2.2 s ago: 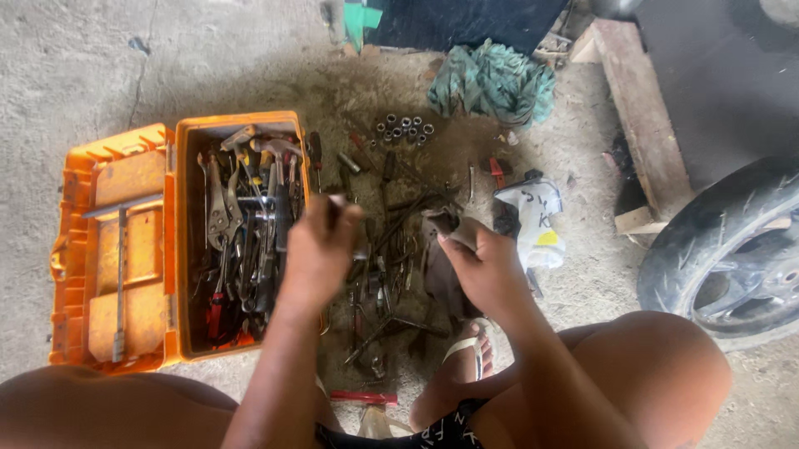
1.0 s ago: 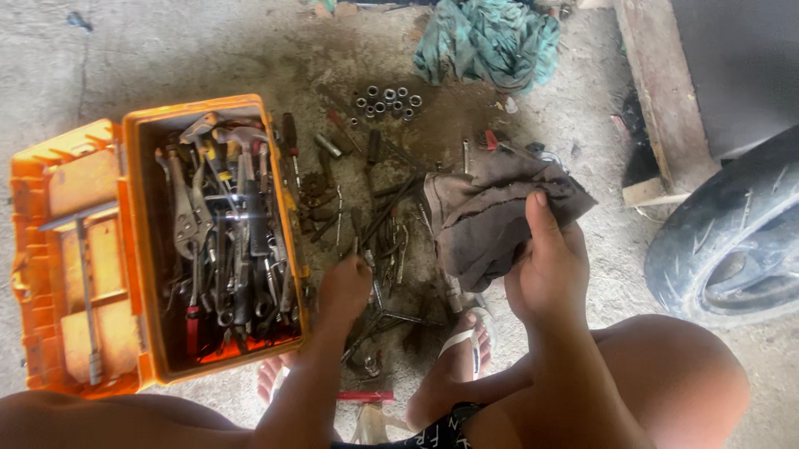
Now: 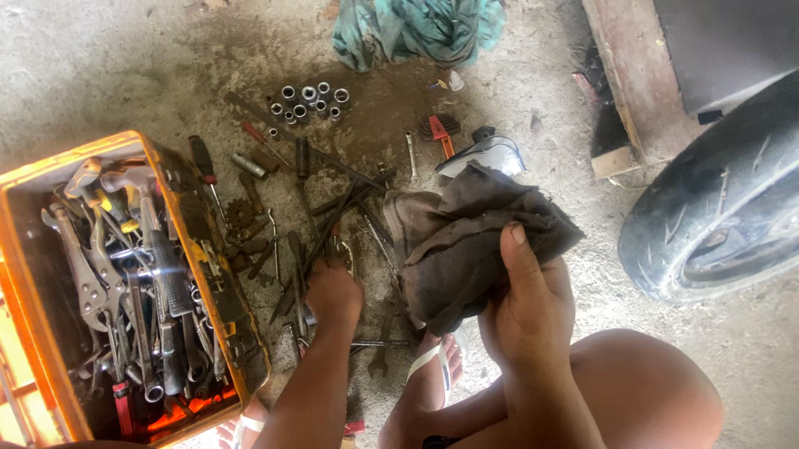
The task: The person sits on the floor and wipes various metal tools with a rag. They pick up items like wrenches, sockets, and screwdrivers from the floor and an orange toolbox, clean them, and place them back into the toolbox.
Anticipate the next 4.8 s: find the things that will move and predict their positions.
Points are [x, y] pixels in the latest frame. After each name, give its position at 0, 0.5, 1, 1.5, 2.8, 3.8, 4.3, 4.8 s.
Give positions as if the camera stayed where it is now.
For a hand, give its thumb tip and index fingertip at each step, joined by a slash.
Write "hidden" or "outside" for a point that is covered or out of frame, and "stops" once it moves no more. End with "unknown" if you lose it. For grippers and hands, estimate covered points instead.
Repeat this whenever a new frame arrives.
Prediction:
brown-grey rag: [472, 243] [469, 251] [462, 269] [334, 343] [312, 331] [348, 342] [320, 332] [369, 309]
small silver locking pliers: [341, 249] [339, 261] [321, 254] [320, 307] [329, 344] [328, 334] [322, 317] [337, 334]
left hand: [348, 281]/[331, 265] [351, 286]/[333, 271] [316, 263]/[322, 257] [308, 369]/[332, 345] [323, 419]/[315, 375] [320, 388]/[277, 352] [326, 395]/[286, 364] [339, 412]/[313, 373]
right hand: [517, 231]/[490, 210] [513, 239]/[488, 217] [515, 246]/[479, 230] [338, 375]/[331, 305] [319, 329]/[321, 309] [348, 349]/[320, 301] [322, 327]/[327, 287] [401, 282]/[386, 261]

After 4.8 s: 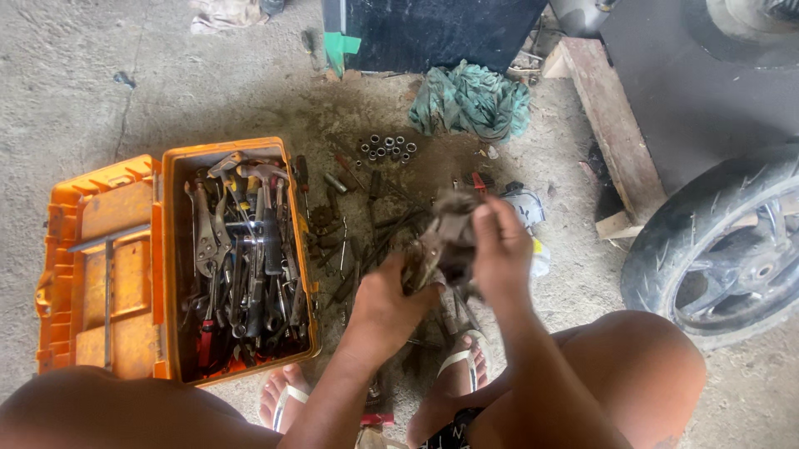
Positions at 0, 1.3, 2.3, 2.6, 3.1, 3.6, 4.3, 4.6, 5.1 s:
brown-grey rag: [456, 234] [429, 239] [444, 249] [418, 243] [426, 254] [426, 291] [405, 292] [415, 286] [428, 277]
small silver locking pliers: [424, 259] [417, 258] [429, 259] [416, 246] [410, 261] [403, 256] [375, 238] [361, 230] [411, 228]
left hand: [432, 292]/[412, 272] [420, 298]/[405, 265] [434, 294]/[412, 267] [406, 281]/[404, 252] [405, 258]/[406, 255] [390, 246]/[401, 245] [375, 238]/[398, 238] [359, 231]/[388, 230] [410, 288]/[408, 253]
right hand: [483, 211]/[471, 205] [430, 234]/[439, 205] [476, 207]/[456, 213] [414, 261]/[410, 255] [423, 245]/[415, 243] [422, 258]/[409, 267] [392, 288]/[394, 292] [429, 257]/[412, 254] [428, 262]/[419, 248]

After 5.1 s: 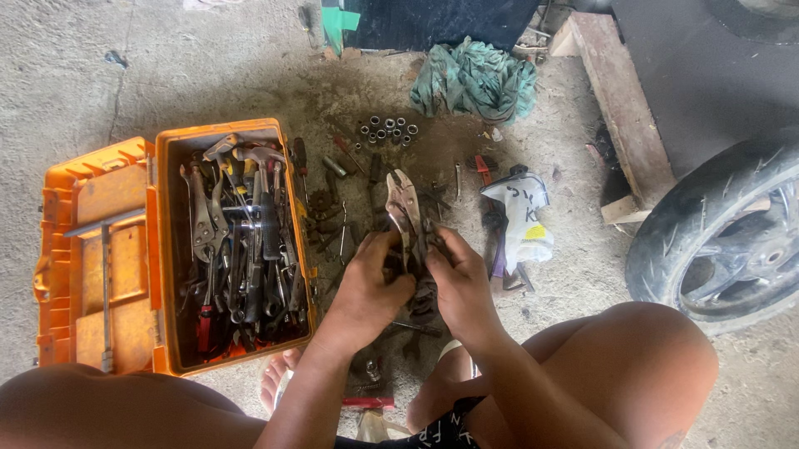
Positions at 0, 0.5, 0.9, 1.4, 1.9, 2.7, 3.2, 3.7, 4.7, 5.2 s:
brown-grey rag: [424, 268] [426, 296] [421, 288] [449, 292] [451, 274] [406, 270] [408, 303] [399, 306] [425, 282] [428, 267]
small silver locking pliers: [406, 218] [415, 226] [418, 223] [411, 221] [387, 232] [376, 230] [371, 243] [355, 239] [354, 235] [411, 264]
left hand: [405, 280]/[403, 244] [396, 303]/[406, 240] [393, 300]/[393, 240] [392, 275]/[397, 239] [383, 249]/[383, 238] [367, 237]/[359, 224] [332, 211]/[353, 202] [312, 207]/[332, 203] [314, 223]/[326, 221] [387, 233]/[383, 233]
right hand: [424, 252]/[415, 238] [425, 266]/[417, 253] [417, 267]/[413, 250] [444, 251]/[426, 256] [454, 241]/[444, 246] [394, 264]/[396, 264] [402, 301]/[390, 288] [394, 281]/[390, 267] [416, 278]/[409, 277] [431, 232]/[423, 236]

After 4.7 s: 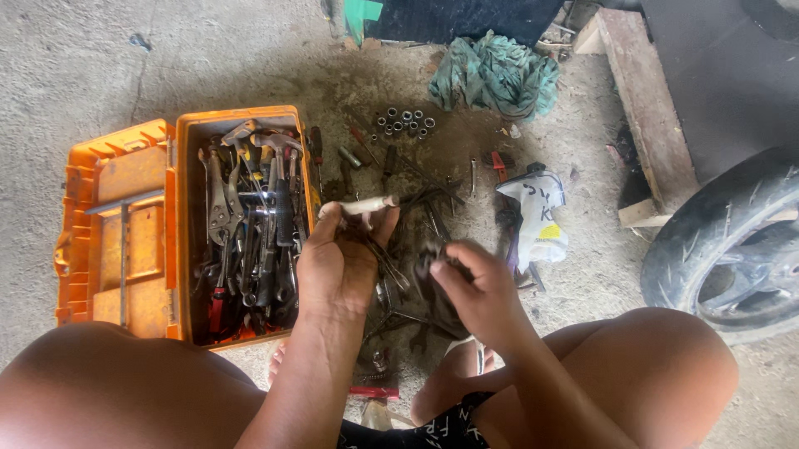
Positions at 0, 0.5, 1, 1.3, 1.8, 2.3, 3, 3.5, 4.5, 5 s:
brown-grey rag: [439, 274] [444, 259] [444, 261] [437, 263] [471, 256] [467, 238] [457, 254] [452, 229] [448, 285] [401, 284]
small silver locking pliers: [371, 224] [428, 255] [434, 235] [420, 230] [406, 217] [374, 216] [416, 216] [433, 216] [372, 239] [363, 232]
left hand: [332, 210]/[344, 209] [404, 223]/[400, 223] [409, 235]/[404, 230] [399, 223]/[398, 222] [378, 214]/[376, 216] [356, 206]/[352, 210] [403, 233]/[404, 229] [424, 241]/[427, 241] [374, 217]/[397, 219] [365, 209]/[392, 228]
right hand: [431, 269]/[424, 269] [449, 223]/[441, 228] [435, 248]/[428, 244] [429, 260]/[422, 253] [486, 224]/[468, 225] [467, 238]/[453, 207] [472, 223]/[458, 226] [438, 227]/[443, 206] [424, 264]/[414, 259] [365, 318]/[399, 231]

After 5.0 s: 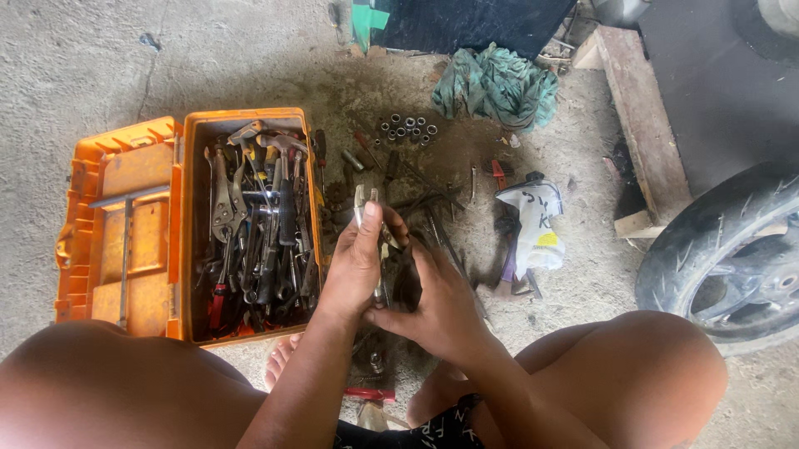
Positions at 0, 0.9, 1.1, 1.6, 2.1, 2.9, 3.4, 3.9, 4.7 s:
brown-grey rag: [406, 284] [416, 267] [399, 263] [375, 273] [372, 256] [377, 252] [421, 210] [447, 229] [450, 231]
small silver locking pliers: [372, 231] [271, 211] [276, 233] [229, 184] [223, 171] [222, 161] [210, 160] stops
left hand: [373, 209]/[398, 229] [285, 228]/[279, 225] [297, 251]/[272, 244] [244, 213]/[230, 191] [234, 197]/[235, 195] [247, 189]/[230, 161] [403, 220]/[410, 201] [416, 220]/[410, 195] [409, 249]/[415, 234]
right hand: [369, 316]/[405, 232] [405, 271]/[409, 273] [393, 270]/[395, 269] [370, 266]/[368, 266] [367, 251]/[369, 247] [375, 247]/[369, 255] [444, 217]/[422, 207] [469, 231]/[461, 230] [483, 217]/[468, 199]

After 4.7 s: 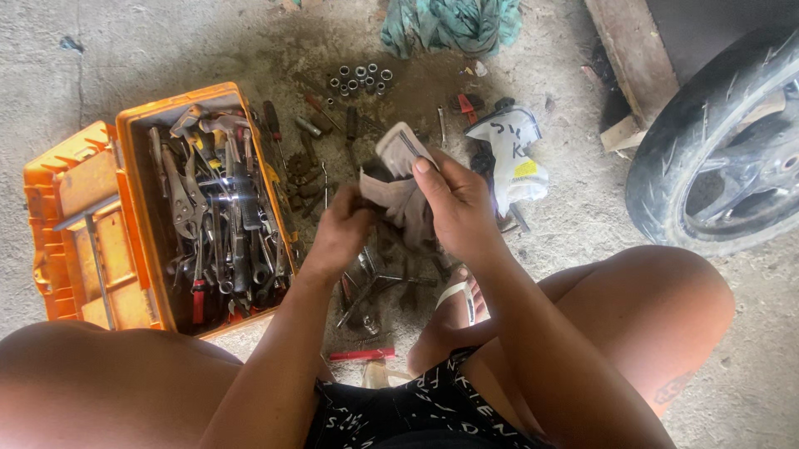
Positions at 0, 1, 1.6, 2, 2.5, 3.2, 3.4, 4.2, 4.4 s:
brown-grey rag: [402, 187] [489, 192] [488, 222] [462, 200] [432, 209] [423, 223] [431, 223] [439, 212] [418, 201]
thin silver wrench: [326, 186] [326, 186] [326, 186] [347, 173] hidden hidden hidden hidden hidden
left hand: [370, 213]/[376, 197] [393, 142]/[400, 111] [324, 220]/[322, 219] [341, 198]/[347, 204] [410, 219]/[419, 224] [388, 218]/[401, 224] [400, 210]/[409, 224] [399, 214]/[395, 209] [388, 222]/[394, 215]
right hand: [420, 167]/[407, 149] [506, 161]/[497, 146] [484, 169]/[477, 165] [455, 153]/[450, 149] [424, 180]/[420, 171] [416, 194]/[413, 186] [441, 173]/[433, 171] [437, 149]/[426, 157] [405, 172]/[419, 150]

